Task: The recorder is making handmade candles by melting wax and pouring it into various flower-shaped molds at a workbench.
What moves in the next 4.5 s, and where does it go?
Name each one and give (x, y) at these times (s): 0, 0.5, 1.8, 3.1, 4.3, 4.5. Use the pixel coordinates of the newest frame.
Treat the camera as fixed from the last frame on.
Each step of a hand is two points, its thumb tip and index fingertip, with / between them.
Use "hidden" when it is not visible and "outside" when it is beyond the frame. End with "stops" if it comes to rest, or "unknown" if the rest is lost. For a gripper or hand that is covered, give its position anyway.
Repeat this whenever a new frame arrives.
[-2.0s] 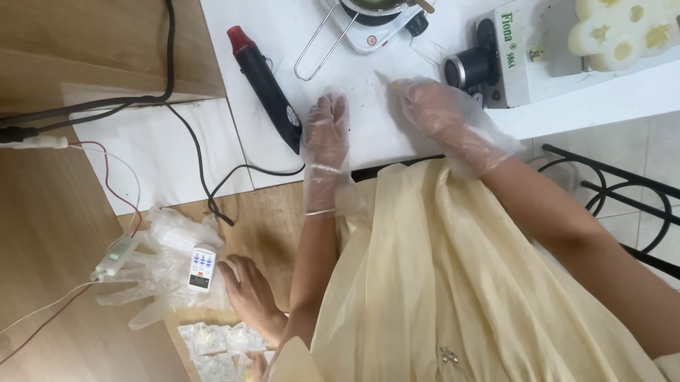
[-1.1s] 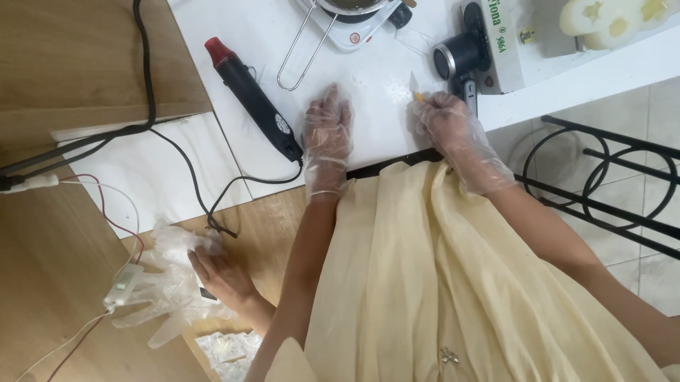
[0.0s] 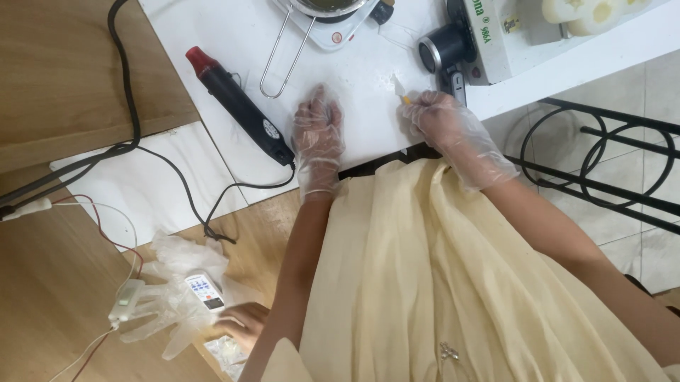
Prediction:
small yellow-handled knife: (404, 97) (399, 93) (383, 92) (372, 100) (375, 75) (378, 69)
right hand: (403, 104)/(404, 109) (403, 102)/(403, 106) (387, 101)/(387, 99) (381, 106)/(383, 99) (385, 77)/(386, 65) (387, 76)/(387, 66)

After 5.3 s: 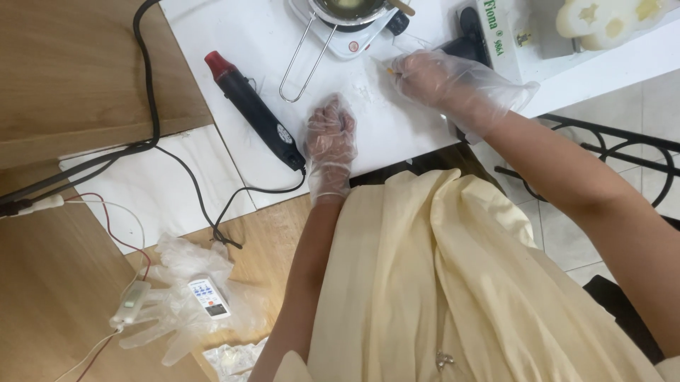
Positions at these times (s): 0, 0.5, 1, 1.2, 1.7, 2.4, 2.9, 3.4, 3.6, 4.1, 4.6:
small yellow-handled knife: (388, 70) (386, 73) (394, 61) (389, 67) (392, 85) (392, 119) (382, 110) (382, 74) (377, 80) (375, 94) (381, 96)
right hand: (399, 73)/(394, 65) (397, 75)/(393, 68) (404, 72)/(398, 65) (398, 79)/(396, 70) (401, 96)/(401, 90) (395, 126)/(400, 123) (387, 120)/(392, 118) (387, 78)/(388, 67) (388, 82)/(379, 68) (385, 94)/(377, 78) (395, 100)/(391, 86)

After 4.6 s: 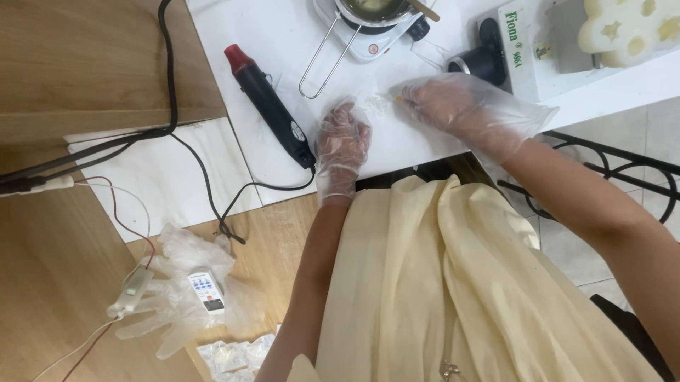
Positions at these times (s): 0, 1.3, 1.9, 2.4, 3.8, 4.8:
small yellow-handled knife: (397, 99) (418, 108) (405, 130) (398, 135) (386, 116) (374, 121)
right hand: (411, 104)/(407, 89) (420, 119)/(426, 123) (405, 137)/(400, 143) (401, 145)/(391, 146) (385, 124)/(385, 130) (375, 136)/(373, 136)

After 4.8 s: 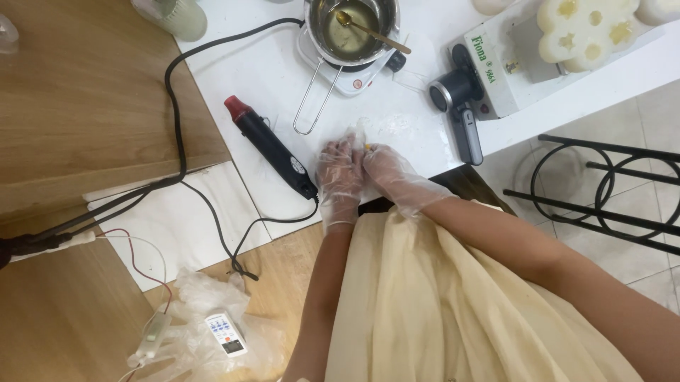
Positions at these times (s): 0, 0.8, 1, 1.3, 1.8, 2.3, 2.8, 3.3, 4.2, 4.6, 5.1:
small yellow-handled knife: (365, 144) (387, 124) (387, 125) (374, 128) (364, 132) (393, 113) outside (366, 8) outside (379, 9) (385, 135)
white wax shavings: (359, 129) (360, 122) (360, 122) (358, 127) (356, 132) (376, 111) outside hidden hidden hidden hidden
left hand: (360, 149)/(348, 134) (346, 141)/(334, 129) (357, 136)/(329, 112) (359, 138)/(344, 116) (354, 132)/(349, 124) (375, 115)/(374, 106) outside outside outside outside (328, 69)/(315, 57)
right hand: (369, 158)/(367, 158) (386, 131)/(391, 135) (386, 131)/(392, 134) (377, 133)/(382, 134) (366, 137)/(365, 142) (397, 120)/(400, 137) (349, 3)/(349, 35) (369, 19)/(367, 44) (355, 12)/(353, 14) (375, 21)/(375, 28) (389, 135)/(390, 130)

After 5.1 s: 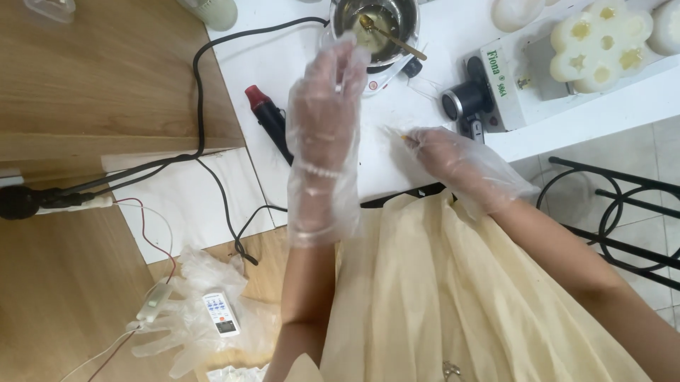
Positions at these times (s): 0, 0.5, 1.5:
small yellow-handled knife: (402, 137) (381, 114) hidden
left hand: (361, 61)/(349, 49) (341, 170)/(337, 161) (344, 170)/(339, 164)
right hand: (406, 137)/(407, 133) (397, 123)/(405, 120) (399, 111)/(408, 108)

